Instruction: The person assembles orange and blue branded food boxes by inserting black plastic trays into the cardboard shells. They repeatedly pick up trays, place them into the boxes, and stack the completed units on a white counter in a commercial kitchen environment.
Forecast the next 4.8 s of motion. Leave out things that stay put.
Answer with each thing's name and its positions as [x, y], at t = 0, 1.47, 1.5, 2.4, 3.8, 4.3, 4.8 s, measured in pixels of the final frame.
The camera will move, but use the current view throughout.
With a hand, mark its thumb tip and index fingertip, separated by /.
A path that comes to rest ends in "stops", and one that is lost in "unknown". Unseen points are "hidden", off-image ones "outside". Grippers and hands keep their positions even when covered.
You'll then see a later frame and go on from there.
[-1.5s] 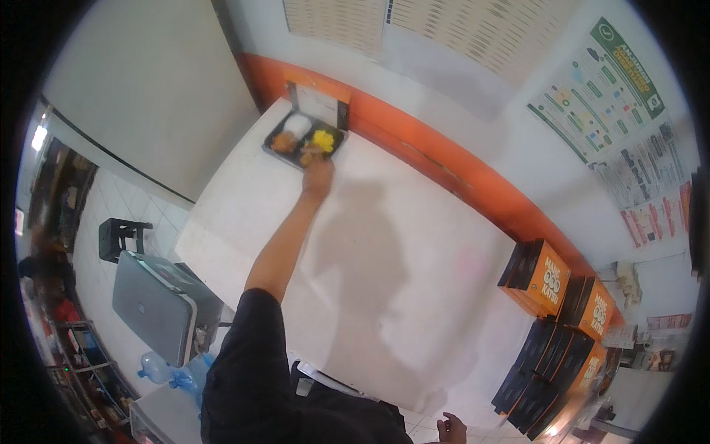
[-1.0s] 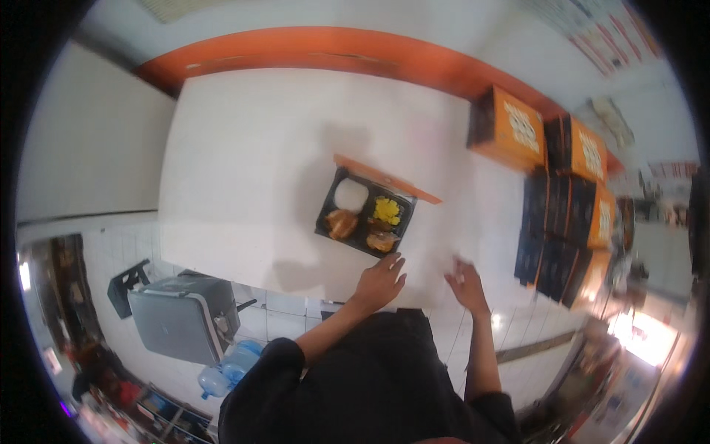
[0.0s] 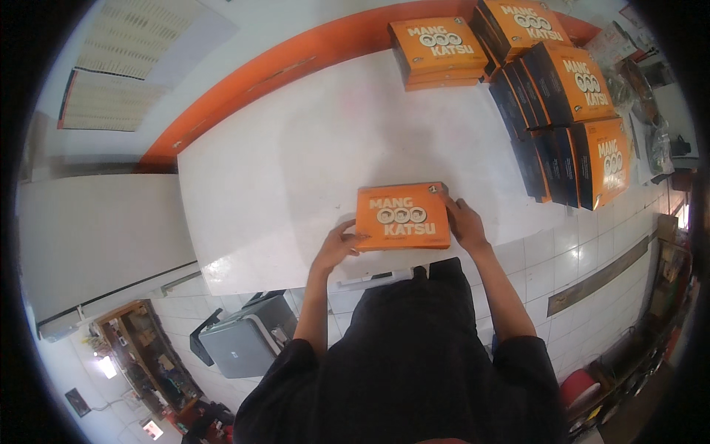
orange meal box filled with food: [403, 216] [405, 234] [405, 233] [452, 246] [535, 213] [613, 174] [585, 191]
left hand: [363, 231]/[356, 221] [379, 249]/[367, 236] [380, 249]/[367, 236] [424, 281]/[410, 247] [505, 262]/[490, 243] [572, 232]/[553, 197] [526, 263]/[504, 216]
right hand: [453, 216]/[444, 194] [440, 247]/[444, 229] [439, 246]/[443, 229] [487, 254]/[498, 204] [571, 196]/[570, 194] [638, 258]/[635, 254] [584, 247]/[576, 232]

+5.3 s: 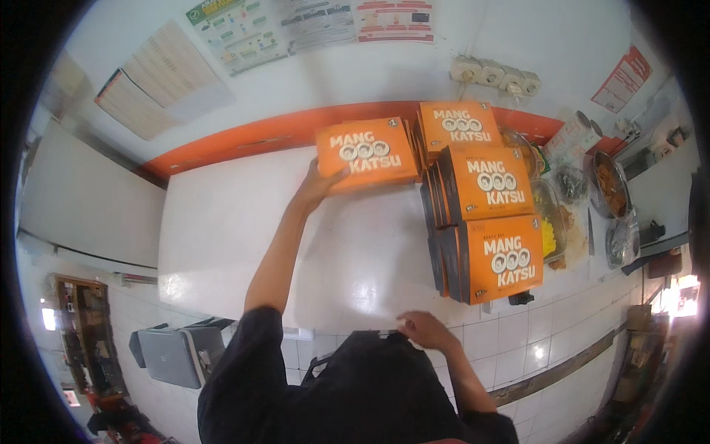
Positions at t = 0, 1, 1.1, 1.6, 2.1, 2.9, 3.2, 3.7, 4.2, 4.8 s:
orange meal box filled with food: [366, 152] [375, 139] stops
stack of black plastic trays: hidden [319, 407] [319, 407] [319, 407] [327, 404] [344, 377] [364, 297] [367, 302] stops
stack of flat orange and blue boxes: hidden hidden hidden [341, 413] [341, 413] [327, 414] [341, 397] [339, 397] [340, 398] [303, 399]
left hand: [348, 168]/[336, 157] [336, 230]/[327, 221] [322, 279]/[313, 271] [374, 424]/[369, 425] [340, 411]/[344, 415] [337, 416]/[334, 417] [344, 409]/[348, 409] [340, 405]/[346, 406] [337, 411]/[348, 409] [296, 427]/[300, 415]
right hand: [401, 329]/[401, 319] [434, 330]/[433, 322] [434, 325]/[431, 316] [442, 342]/[434, 336] [454, 349]/[446, 339] [357, 362]/[359, 352] [399, 292]/[396, 290] [405, 325]/[410, 322] [329, 396]/[331, 380] [302, 394]/[303, 376]

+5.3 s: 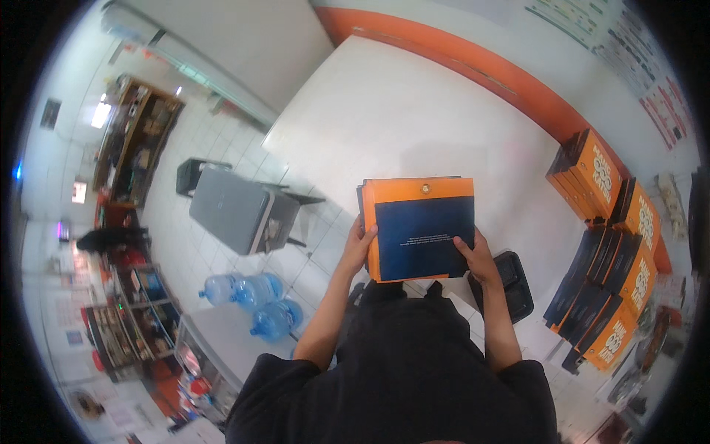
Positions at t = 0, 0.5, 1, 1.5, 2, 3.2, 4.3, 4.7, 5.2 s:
stack of flat orange and blue boxes: [419, 229] [379, 192] [344, 176] [329, 179] [309, 165] [367, 186] [391, 177] [380, 162] [380, 162]
orange and blue cardboard box: hidden [480, 216] [435, 179] [435, 179] [435, 179] [463, 206] [453, 239] [459, 199] [443, 204]
left hand: [376, 225]/[376, 211] [350, 179]/[361, 173] [331, 169]/[347, 166] [309, 156]/[329, 144] [284, 154]/[300, 154] [358, 174]/[365, 167] [376, 167]/[372, 155] [416, 189]/[416, 169] [396, 186]/[401, 180]
right hand: [454, 237]/[456, 222] [489, 244]/[493, 244] [368, 152]/[390, 140] [316, 126]/[315, 123] [367, 202]/[372, 204] [426, 220]/[457, 219] [422, 259]/[432, 251] [492, 259]/[497, 249] [463, 242]/[486, 235]

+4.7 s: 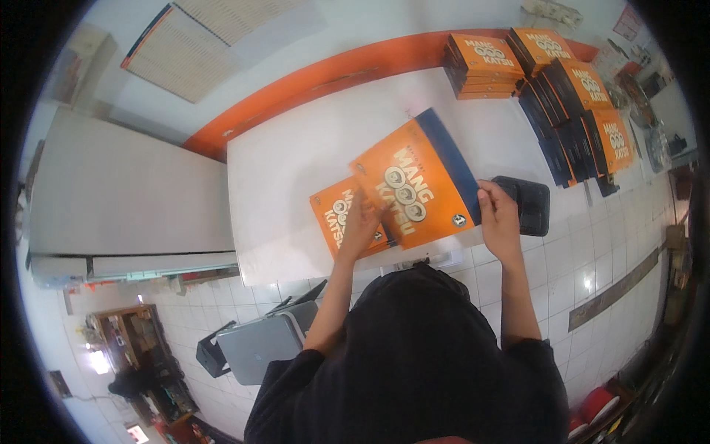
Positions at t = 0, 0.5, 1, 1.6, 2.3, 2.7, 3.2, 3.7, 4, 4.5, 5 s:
orange and blue cardboard box: [417, 180] [414, 195] [386, 210] [268, 196] [262, 184] [264, 217] [273, 223] [274, 228] [274, 226] [278, 219] [270, 209]
black plastic compartment tray: hidden hidden hidden hidden hidden hidden hidden [489, 205] [475, 201] [282, 231] [263, 225]
left hand: [382, 206]/[368, 192] [369, 218]/[368, 210] [390, 290]/[396, 248] [253, 179]/[246, 175] [238, 206]/[238, 208] [248, 236]/[249, 244] [259, 239]/[255, 246] [252, 248]/[253, 245] [261, 245]/[258, 241] [275, 249]/[263, 230] [285, 246]/[272, 232]
right hand: [482, 193]/[477, 183] [452, 204]/[460, 182] [416, 242]/[419, 201] [330, 222]/[333, 193] [271, 189]/[275, 172] [307, 218]/[316, 201] [446, 183]/[453, 181] [466, 211]/[471, 220] [467, 213]/[471, 216] [347, 242]/[356, 239] [276, 251]/[276, 245]

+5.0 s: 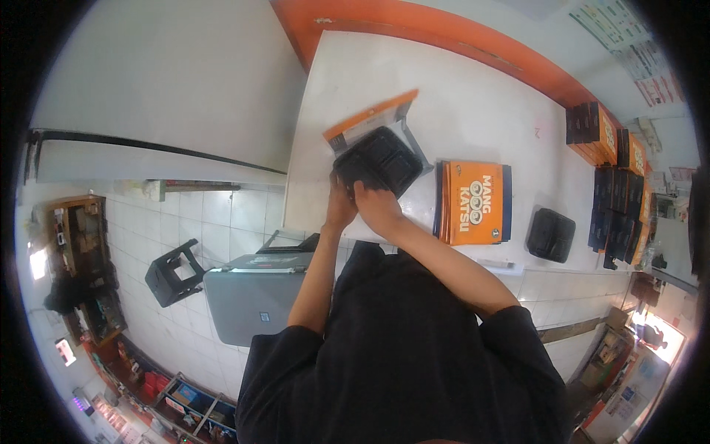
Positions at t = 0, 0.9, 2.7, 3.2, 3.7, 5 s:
orange and blue cardboard box: [377, 144] [381, 160] [362, 48] stops
black plastic compartment tray: [378, 164] [381, 165] [360, 58] stops
orange and blue cardboard box: hidden hidden [514, 213] [524, 220] [509, 213] [475, 181]
left hand: [358, 191]/[353, 169] [345, 193]/[342, 171] [484, 176]/[501, 187] [508, 280]/[531, 240] [505, 217]/[517, 186] [424, 150]/[438, 128]
right hand: [362, 199]/[364, 192] [410, 195]/[414, 185] [541, 239]/[544, 231] [542, 226]/[543, 210] [526, 238]/[516, 213] [479, 216]/[496, 205]

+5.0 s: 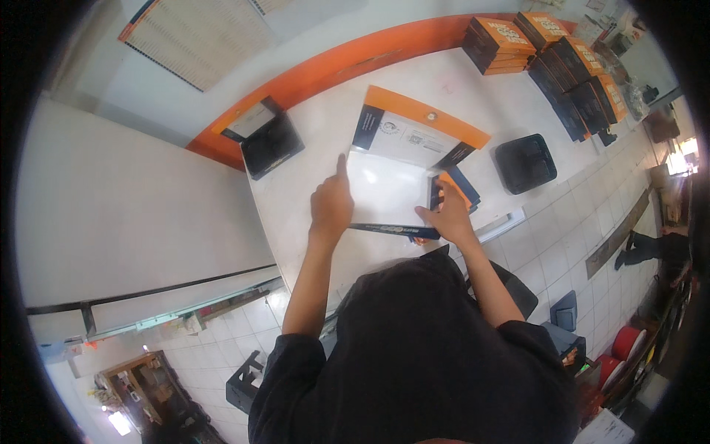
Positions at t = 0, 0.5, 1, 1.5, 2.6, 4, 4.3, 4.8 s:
stack of black plastic trays: [525, 163] [525, 163] [525, 163] [519, 156] [510, 152] [509, 153] [513, 150] [528, 134]
orange and blue cardboard box: [399, 178] [344, 210] [313, 208] [315, 204] [315, 208] [328, 214] stops
left hand: [337, 187]/[339, 162] [303, 233]/[305, 217] [285, 243]/[285, 229] [287, 239]/[287, 225] [289, 242]/[289, 228] [306, 241]/[299, 223] [319, 256]/[306, 241] [500, 168]/[498, 155]
right hand: [428, 201]/[440, 181] [437, 191]/[437, 175] [506, 176]/[511, 175] [509, 176]/[511, 178] [515, 168]/[517, 168] [505, 147]/[505, 147] [505, 149]/[504, 149] [515, 141]/[510, 138]

